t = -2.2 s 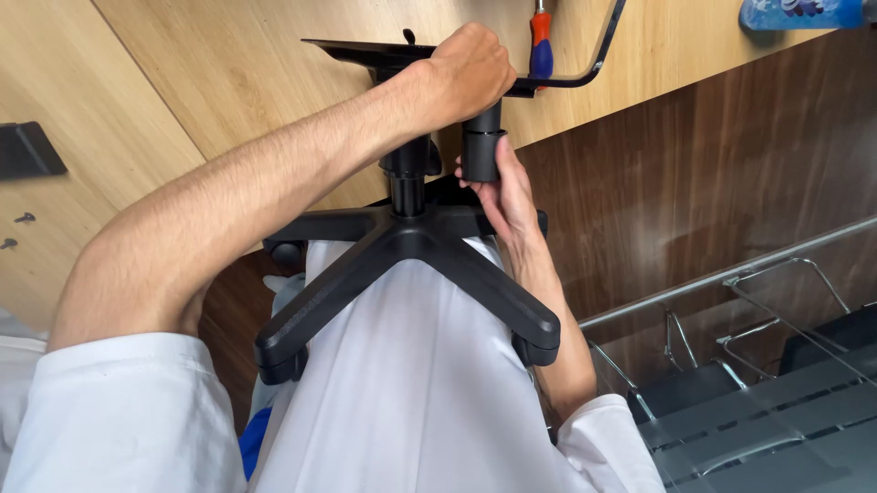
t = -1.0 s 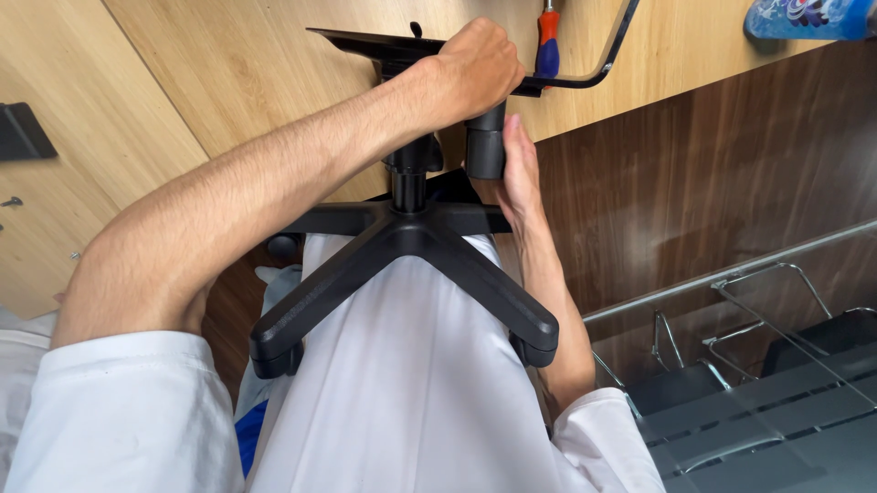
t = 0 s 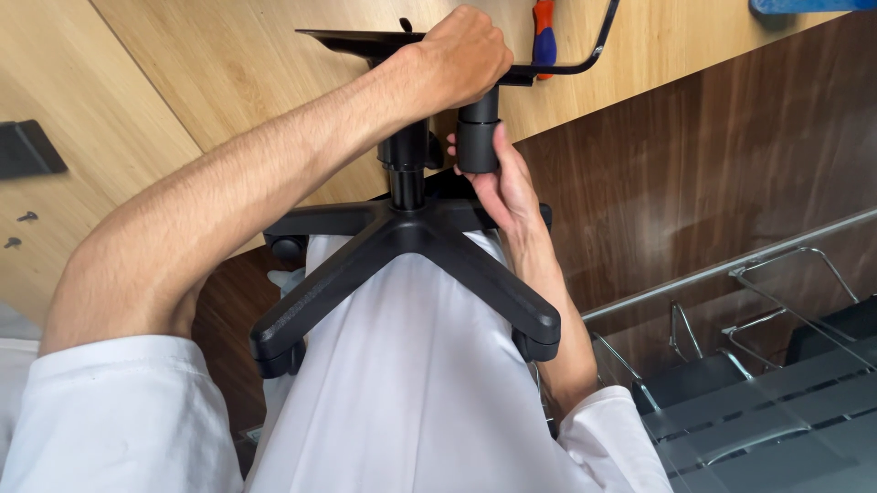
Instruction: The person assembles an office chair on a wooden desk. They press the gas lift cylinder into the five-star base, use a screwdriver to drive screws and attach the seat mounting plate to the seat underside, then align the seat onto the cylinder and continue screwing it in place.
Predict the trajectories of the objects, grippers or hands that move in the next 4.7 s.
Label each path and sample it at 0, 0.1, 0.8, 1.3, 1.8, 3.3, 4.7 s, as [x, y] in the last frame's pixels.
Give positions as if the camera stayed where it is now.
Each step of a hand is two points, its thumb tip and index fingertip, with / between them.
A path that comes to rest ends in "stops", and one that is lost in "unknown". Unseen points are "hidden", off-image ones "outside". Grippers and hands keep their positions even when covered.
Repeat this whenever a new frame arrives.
right hand: [505, 126]/[468, 121] [513, 123]/[471, 125] [479, 140]/[487, 122] [498, 134]/[472, 133] [502, 132]/[470, 129] [490, 111]/[456, 121] [502, 96]/[459, 108]

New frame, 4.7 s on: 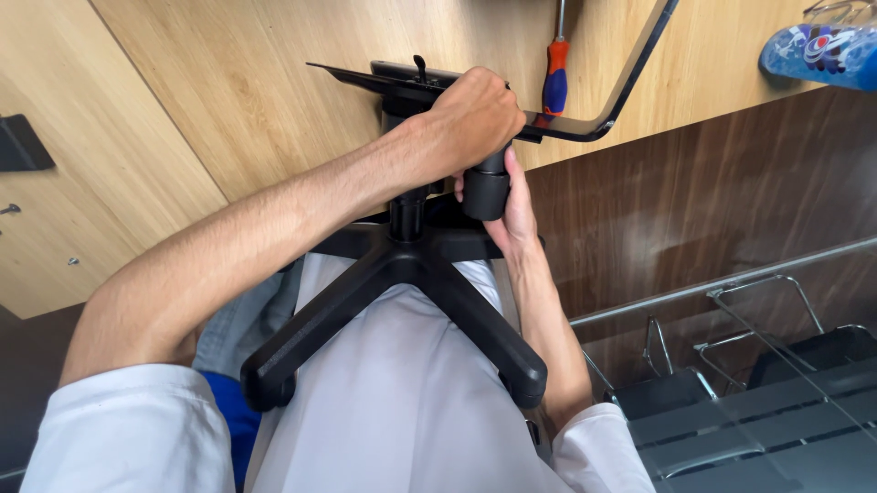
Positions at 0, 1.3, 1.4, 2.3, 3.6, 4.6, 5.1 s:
black five-star chair base with gas lift and mounting plate: [404, 251] [407, 246] [408, 245] [392, 217] stops
black cylindrical tension knob: [484, 194] [474, 186] [470, 192] [549, 239] stops
orange and blue screwdriver: [556, 62] [556, 62] [556, 62] [556, 62] [556, 62] [550, 99] [542, 236]
small metal screw: hidden hidden hidden hidden [522, 129] [528, 193] [545, 185]
left hand: [486, 128]/[474, 128] [484, 118]/[467, 114] [482, 120]/[471, 115] [392, 75]/[391, 61] [519, 118]/[517, 113] [527, 193]/[525, 189] [542, 179]/[543, 176]
right hand: [513, 149]/[470, 156] [516, 148]/[483, 147] [510, 162]/[497, 157] [483, 106]/[494, 89] [524, 164]/[535, 148] [543, 118]/[557, 113] [540, 278]/[548, 258]

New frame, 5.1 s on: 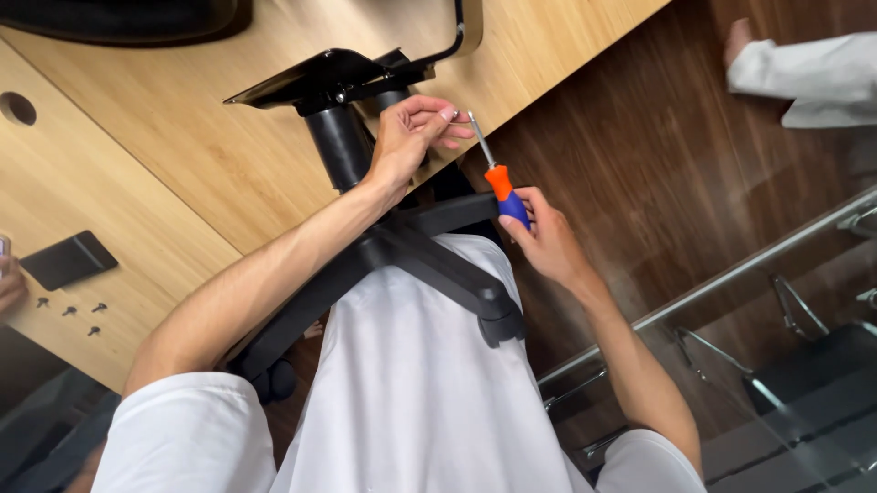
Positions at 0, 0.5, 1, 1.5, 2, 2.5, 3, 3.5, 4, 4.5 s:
black five-star chair base with gas lift and mounting plate: [380, 233] [380, 233] [380, 233] [380, 233] [380, 233] [380, 233] [380, 233] [395, 158] [391, 178] [377, 169]
black cylindrical tension knob: [401, 126] [401, 126] [401, 126] [401, 126] [401, 126] [401, 126] [401, 126] [401, 126] [427, 84] [404, 92]
orange and blue screwdriver: [499, 179] [491, 189] [492, 193] [464, 218] [453, 212] [453, 199] [452, 191] [451, 185] stops
small metal screw: [456, 115] [455, 120] [452, 135] [429, 166] [424, 155] [419, 141] [423, 129] hidden hidden hidden
left hand: [446, 107]/[453, 108] [447, 114]/[453, 117] [447, 125]/[452, 128] [423, 162]/[428, 168] [421, 154]/[427, 161] [416, 136]/[420, 148] [415, 131]/[423, 137] [454, 28]/outside [458, 21]/[426, 0] [532, 131]/[508, 126]
right hand: [503, 219]/[511, 199] [494, 232]/[505, 210] [497, 234]/[501, 209] [474, 249]/[464, 232] [456, 248]/[451, 236] [458, 221]/[455, 212] [457, 209]/[454, 203] [456, 197]/[443, 195] [455, 193]/[447, 190] [448, 189]/[438, 189]

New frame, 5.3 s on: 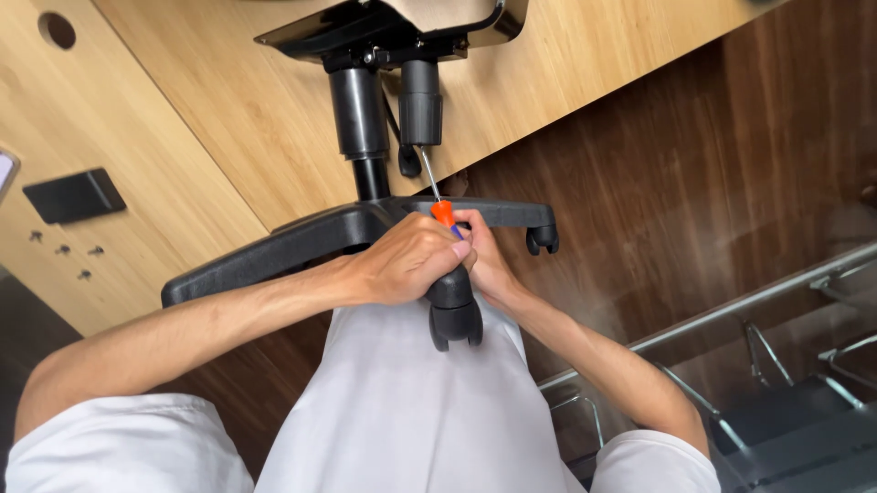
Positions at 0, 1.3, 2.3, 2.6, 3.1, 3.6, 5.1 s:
black five-star chair base with gas lift and mounting plate: [377, 211] [350, 222] [350, 225] [349, 223] [346, 220] stops
orange and blue screwdriver: [443, 212] [405, 230] [406, 227] [407, 228] [408, 226] [405, 223] [413, 219]
left hand: [463, 246]/[444, 274] [385, 282]/[383, 306] [396, 277]/[394, 300] [391, 276]/[385, 300] [383, 276]/[386, 302] [386, 268]/[389, 295] [405, 279]/[396, 295]
right hand: [440, 238]/[445, 219] [424, 231]/[391, 233] [404, 256]/[401, 249] [415, 256]/[412, 250] [407, 253]/[413, 244] [402, 249]/[401, 235] [397, 244]/[418, 228]

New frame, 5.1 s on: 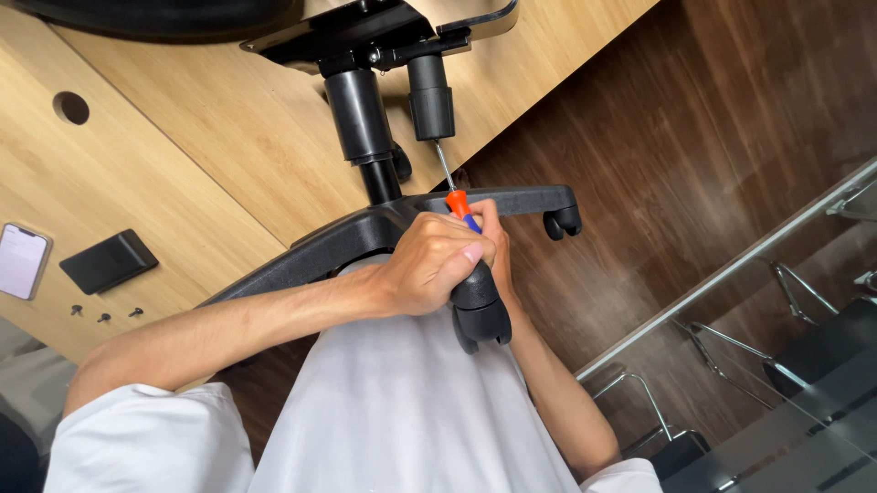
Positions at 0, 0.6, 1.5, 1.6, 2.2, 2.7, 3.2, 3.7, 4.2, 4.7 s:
black five-star chair base with gas lift and mounting plate: [389, 212] [388, 206] [392, 208] [391, 207] [398, 214] [406, 219] [401, 226] [406, 224] [404, 227] [412, 227]
black cylindrical tension knob: [432, 114] [432, 114] [432, 114] [432, 114] [426, 119] [429, 125] [416, 134] [425, 142] [435, 157] [434, 157]
orange and blue screwdriver: [458, 203] [451, 201] [459, 205] [460, 204] [457, 207] [455, 212] [452, 218] stops
left hand: [478, 249]/[466, 270] [484, 250]/[478, 266] [491, 250]/[482, 268] [491, 252]/[480, 268] [507, 239]/[484, 264] [533, 247]/[522, 269] [397, 96]/[373, 34] [390, 64]/[405, 45] [433, 82]/[453, 71] [432, 94]/[459, 73]
right hand: [446, 230]/[463, 211] [452, 219]/[452, 220] [455, 218]/[465, 213] [456, 212]/[461, 213] [473, 217]/[457, 215] [487, 232]/[463, 214] [446, 228]/[448, 222] [445, 231]/[449, 226] [460, 229]/[449, 231] [458, 224]/[447, 230]

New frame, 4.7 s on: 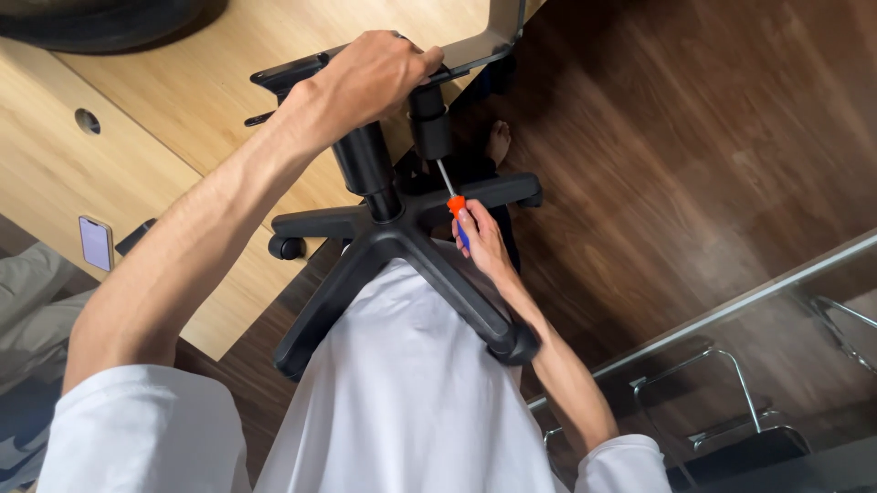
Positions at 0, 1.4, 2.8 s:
black cylindrical tension knob: [433, 136] [426, 112] [438, 131]
orange and blue screwdriver: [456, 207] [460, 188] [613, 159]
left hand: [399, 76]/[428, 46] [399, 37]/[409, 18] [399, 63]/[419, 43]
right hand: [460, 209]/[451, 215] [464, 188]/[455, 202] [588, 156]/[591, 158]

